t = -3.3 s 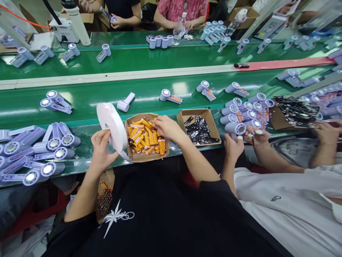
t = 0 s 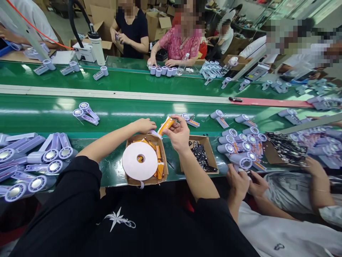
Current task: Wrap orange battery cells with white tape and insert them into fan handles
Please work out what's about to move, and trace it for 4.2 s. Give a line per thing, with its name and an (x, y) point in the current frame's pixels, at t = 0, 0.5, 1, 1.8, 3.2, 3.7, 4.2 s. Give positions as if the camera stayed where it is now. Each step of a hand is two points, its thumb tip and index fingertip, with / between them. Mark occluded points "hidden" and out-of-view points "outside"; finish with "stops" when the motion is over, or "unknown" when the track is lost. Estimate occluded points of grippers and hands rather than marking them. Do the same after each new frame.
white tape roll: (140, 160) (140, 160) (140, 160) (140, 160) (140, 160) (136, 158) (105, 145)
orange battery cell: (166, 126) (155, 119) (154, 122) (156, 124) hidden (170, 125) (170, 125)
lavender handheld fan body: (154, 133) (146, 123) (148, 125) (152, 124) (162, 119) (166, 122) (166, 122)
left hand: (151, 131)/(153, 130) (141, 125)/(142, 123) (149, 125)/(148, 122) (155, 120)/(154, 117) (160, 117)/(162, 115) (127, 179)/(139, 163) (114, 167)/(107, 150)
right hand: (161, 129)/(168, 116) (152, 124)/(153, 114) (151, 125)/(152, 120) (153, 127)/(153, 122) (159, 124)/(158, 123) (158, 176)/(155, 174) (139, 181)/(141, 175)

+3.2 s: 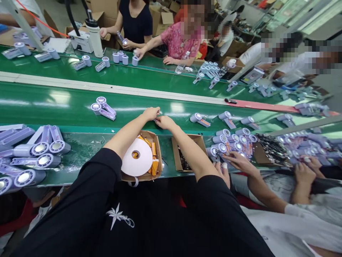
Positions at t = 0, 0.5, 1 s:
white tape roll: (136, 156) (132, 155) (100, 140)
left hand: (158, 115)/(159, 113) (122, 175)/(135, 159) (109, 162)/(102, 144)
right hand: (157, 122)/(155, 121) (153, 172)/(151, 170) (134, 177)/(136, 172)

